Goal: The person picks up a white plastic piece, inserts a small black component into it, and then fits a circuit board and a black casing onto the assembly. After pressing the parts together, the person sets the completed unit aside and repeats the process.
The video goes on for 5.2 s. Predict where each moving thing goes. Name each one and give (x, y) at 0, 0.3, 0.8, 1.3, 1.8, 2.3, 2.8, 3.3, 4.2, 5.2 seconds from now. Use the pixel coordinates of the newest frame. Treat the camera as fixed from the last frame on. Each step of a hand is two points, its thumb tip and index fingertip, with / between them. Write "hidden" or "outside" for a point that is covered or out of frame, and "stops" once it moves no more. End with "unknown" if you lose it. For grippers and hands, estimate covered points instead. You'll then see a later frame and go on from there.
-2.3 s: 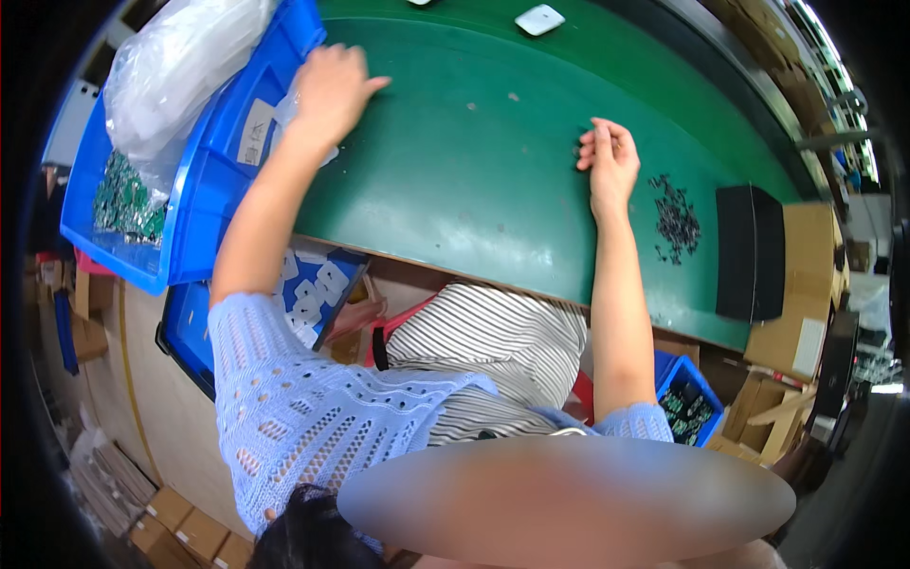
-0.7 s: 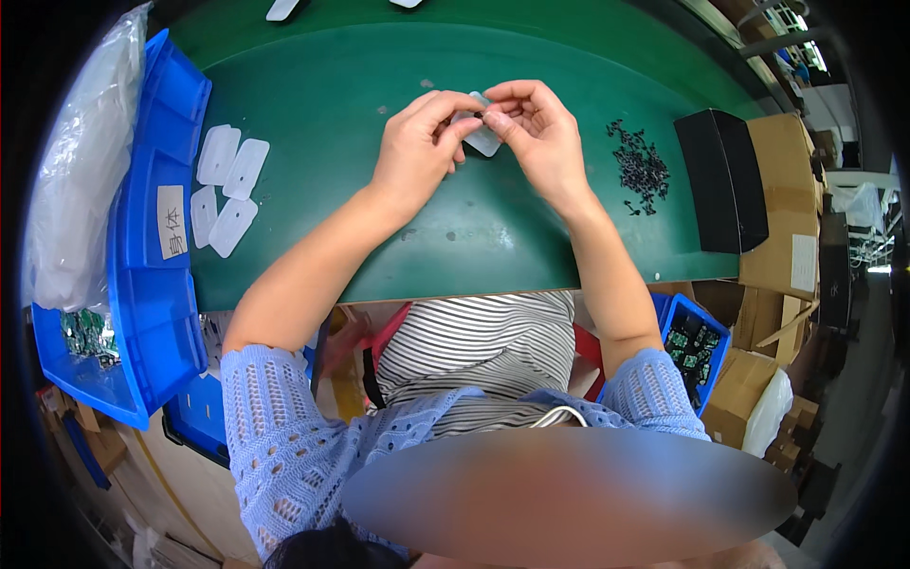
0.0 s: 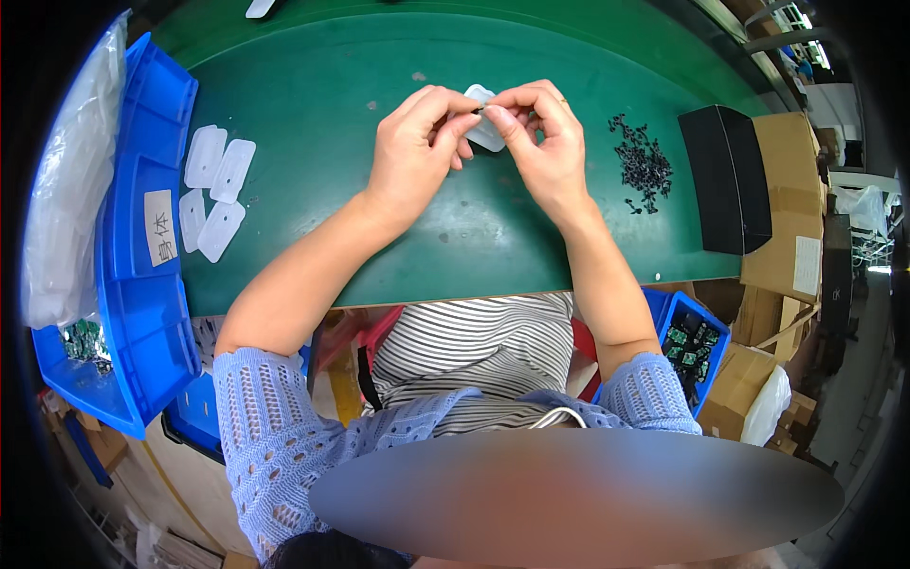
white plastic cover: (485, 122) (479, 102) (482, 103) (489, 123) (407, 121) (392, 110) (421, 118) (465, 132) hidden (476, 101)
black casing with circuit board: hidden hidden hidden hidden hidden (660, 340) (711, 306) (613, 176) (469, 157) (474, 132)
small black component: (479, 110) (473, 108) (484, 107) (442, 109) (408, 113) (394, 102) (417, 115) (461, 125) hidden hidden
left hand: (473, 117)/(477, 106) (462, 106)/(464, 101) (470, 108)/(463, 114) (471, 124)/(472, 127) (405, 86)/(408, 86) (407, 87)/(392, 69) (438, 139)/(422, 85) (448, 150)/(459, 99) (432, 131)/(468, 115) (472, 112)/(461, 110)
right hand: (491, 111)/(498, 105) (487, 115)/(497, 111) (499, 102)/(508, 101) (485, 128)/(500, 116) (638, 238)/(650, 229) (651, 339)/(669, 333) (718, 310)/(721, 273) (608, 178)/(600, 148) (495, 164)/(492, 130) (484, 91)/(487, 70)

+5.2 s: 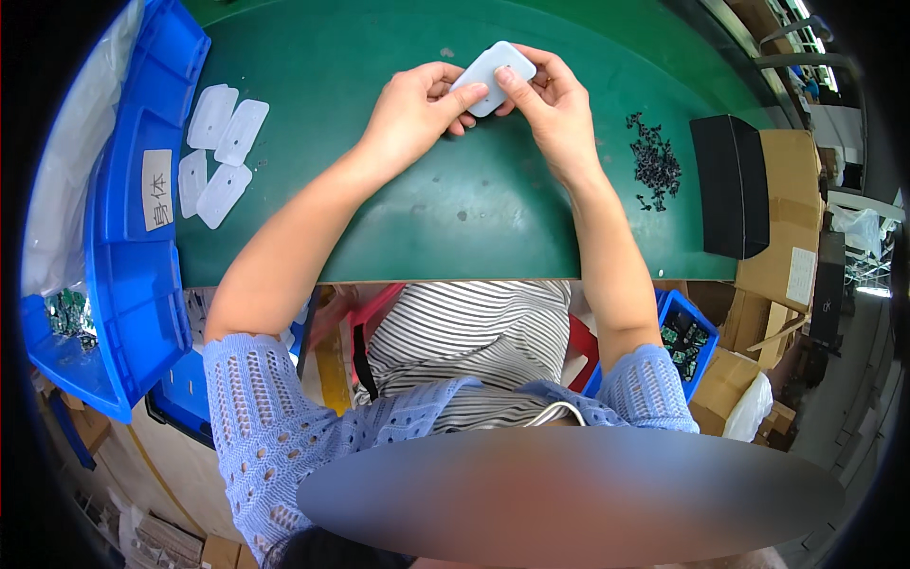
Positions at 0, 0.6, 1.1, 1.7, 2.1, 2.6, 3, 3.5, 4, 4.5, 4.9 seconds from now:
white plastic cover: (493, 77) outside outside outside stops
white plastic cover: (242, 131) (242, 131) (242, 131) (245, 121) (248, 115) (489, 111) (488, 111) (492, 96) (502, 85) (506, 85) (508, 98)
black casing with circuit board: (491, 105) outside outside outside outside stops
small black component: hidden hidden hidden hidden hidden (616, 112) (575, 87) (500, 94) (495, 96) (495, 94) (503, 98)
left hand: (487, 88)/(473, 86) outside outside (290, 102)/(261, 81) (250, 120)/(232, 96) (478, 99)/(485, 79) (485, 109)/(490, 93) (494, 98)/(498, 84) (493, 95)/(487, 86) (497, 97)/(489, 98) (493, 99)/(487, 99)
right hand: (502, 68)/(505, 50) (539, 58)/(553, 47) (541, 60)/(550, 49) (555, 57)/(559, 47) (584, 92)/(597, 82) (619, 115)/(626, 112) (592, 100)/(595, 91) (515, 94)/(514, 90) (511, 99)/(517, 95) (508, 91)/(512, 94) (520, 94)/(534, 82)

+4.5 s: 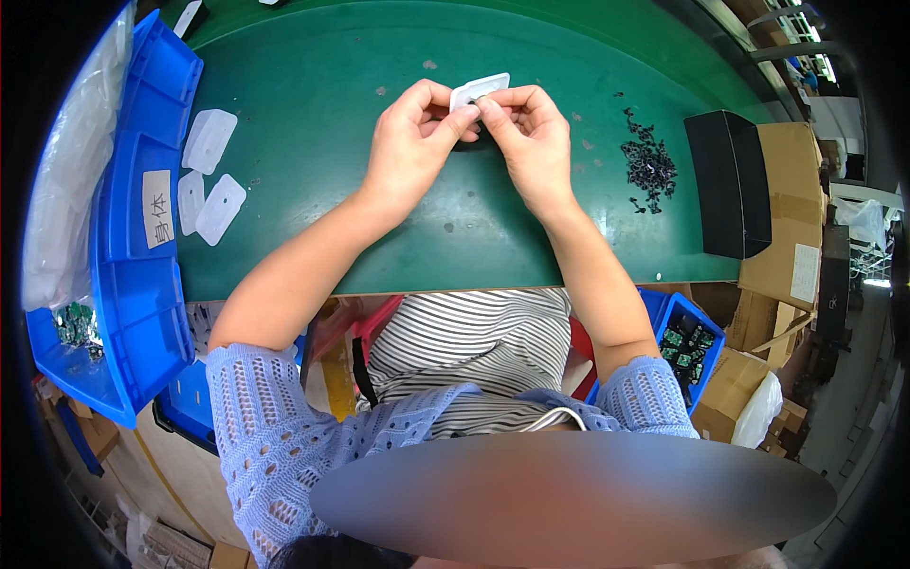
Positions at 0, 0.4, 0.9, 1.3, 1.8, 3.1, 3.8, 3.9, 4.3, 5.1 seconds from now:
white plastic cover: (479, 94) (483, 107) (489, 126) (481, 108) (480, 106) (483, 118) (395, 101) (395, 101) (401, 94) (504, 141)
black casing with circuit board: hidden hidden hidden hidden hidden hidden hidden hidden (688, 363) (637, 245)
small black component: (473, 102) (481, 106) (480, 109) (479, 111) (478, 108) (473, 110) (388, 95) (390, 95) (400, 92) (503, 137)
left hand: (471, 106)/(464, 108) (468, 109)/(463, 109) (476, 124)/(472, 123) (469, 107)/(464, 109) (468, 102)/(466, 105) (453, 106)/(457, 97) (401, 74)/(391, 51) (407, 91)/(391, 54) (415, 112)/(405, 69) (477, 145)/(513, 119)
right hand: (483, 99)/(488, 102) (495, 102)/(509, 88) (485, 130)/(502, 120) (495, 115)/(506, 90) (487, 122)/(496, 101) (487, 119)/(486, 110) (683, 318)/(696, 329) (683, 331)/(693, 346) (673, 338)/(681, 348) (618, 249)/(640, 228)

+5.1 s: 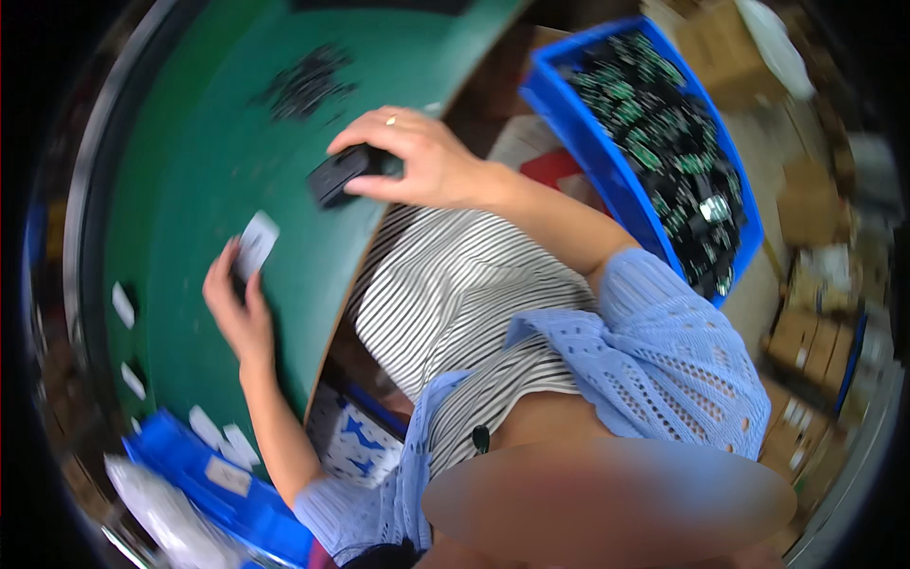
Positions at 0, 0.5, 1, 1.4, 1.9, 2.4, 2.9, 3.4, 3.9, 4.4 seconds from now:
white plastic cover: (256, 245) (250, 259) (254, 265) (257, 269) (195, 268) (145, 221) (140, 232) (119, 277) stops
white plastic cover: (205, 427) (205, 427) (205, 427) (205, 427) (205, 427) (205, 427) (205, 427) (205, 427) (175, 394) (204, 289)
black casing with circuit board: (351, 174) (242, 259) (241, 279) (240, 262) (216, 275) (180, 274) (151, 274) (127, 274) stops
small black component: hidden hidden hidden hidden hidden hidden hidden hidden (197, 202) (201, 262)
left hand: (252, 274)/(232, 246) (243, 263)/(222, 237) (246, 275)/(240, 244) (260, 255)/(233, 233) (209, 259)/(220, 247) (134, 211)/(145, 208) (132, 228)/(141, 237) (193, 390)/(180, 392) (178, 375)/(168, 373) (185, 269)/(203, 243)
right hand: (365, 182)/(349, 147) (283, 224)/(256, 208) (274, 240)/(245, 234) (249, 230)/(232, 216) (195, 253)/(187, 223) (228, 93)/(222, 83) (248, 94)/(244, 91) (214, 122)/(217, 116) (189, 197)/(191, 190) (199, 253)/(199, 245)

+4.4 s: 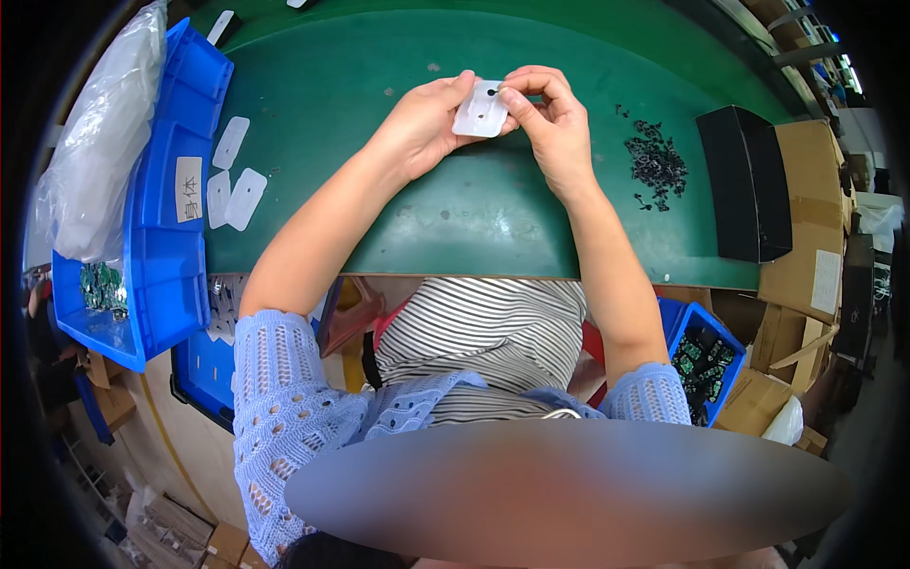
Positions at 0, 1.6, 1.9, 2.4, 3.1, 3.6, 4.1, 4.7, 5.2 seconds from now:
white plastic cover: (481, 108) (495, 87) (487, 96) (496, 113) (495, 123) (474, 121) (467, 123) stops
black casing with circuit board: hidden hidden hidden hidden hidden hidden hidden (684, 399) (628, 220)
small black component: (492, 92) (487, 98) (487, 102) hidden hidden (477, 111) (468, 120) stops
left hand: (477, 72)/(500, 86) (484, 101)/(478, 103) (477, 104)/(473, 104) (491, 116)/(486, 115) (479, 119)/(477, 119) (441, 84)/(445, 84) (414, 59)/(412, 56) (414, 54)/(409, 51) (569, 209)/(600, 131)
right hand: (507, 91)/(509, 87) (493, 108)/(506, 107) (503, 104)/(533, 79) (500, 118)/(505, 108) (489, 125)/(495, 115) (530, 109)/(543, 96) (680, 380)/(686, 395) (684, 403)/(693, 400) (656, 235)/(668, 210)

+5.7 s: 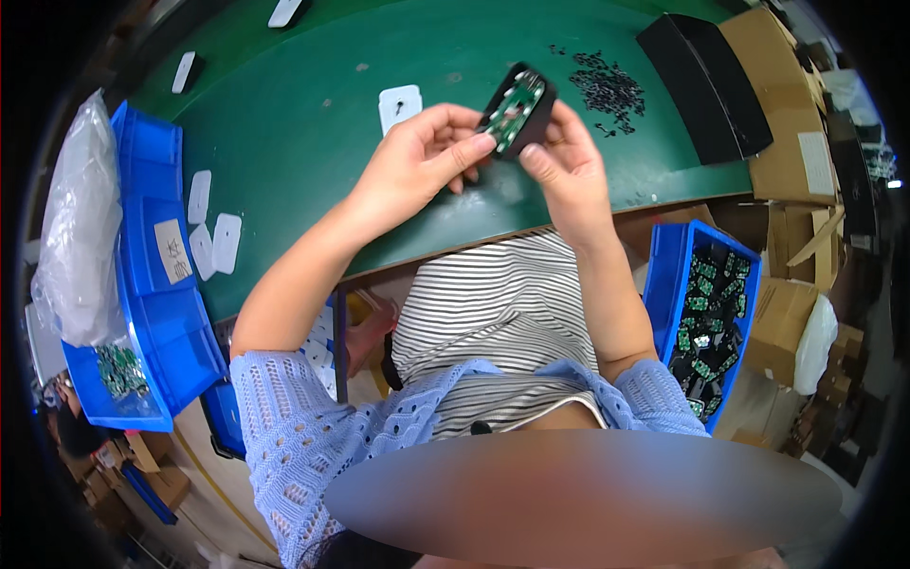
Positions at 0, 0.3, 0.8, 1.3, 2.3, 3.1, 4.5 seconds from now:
white plastic cover: (401, 108) (407, 112) (420, 99) (420, 99) (435, 107) (421, 128) (431, 53)
black casing with circuit board: (515, 111) (534, 91) (481, 115) (462, 134) (511, 86) (431, 107) (445, 80)
small black component: (400, 107) hidden hidden hidden (440, 103) hidden hidden
left hand: (487, 143)/(473, 121) (432, 131)/(388, 84) (472, 117)/(476, 87) (454, 123)/(459, 103) (435, 123)/(411, 66) (391, 113)/(416, 86) (430, 66)/(428, 68)
right hand: (529, 142)/(531, 92) (555, 107)/(547, 81) (526, 113)/(479, 105) (483, 134)/(470, 115) (535, 86)/(529, 65) (450, 108)/(443, 83) (437, 38)/(444, 23)

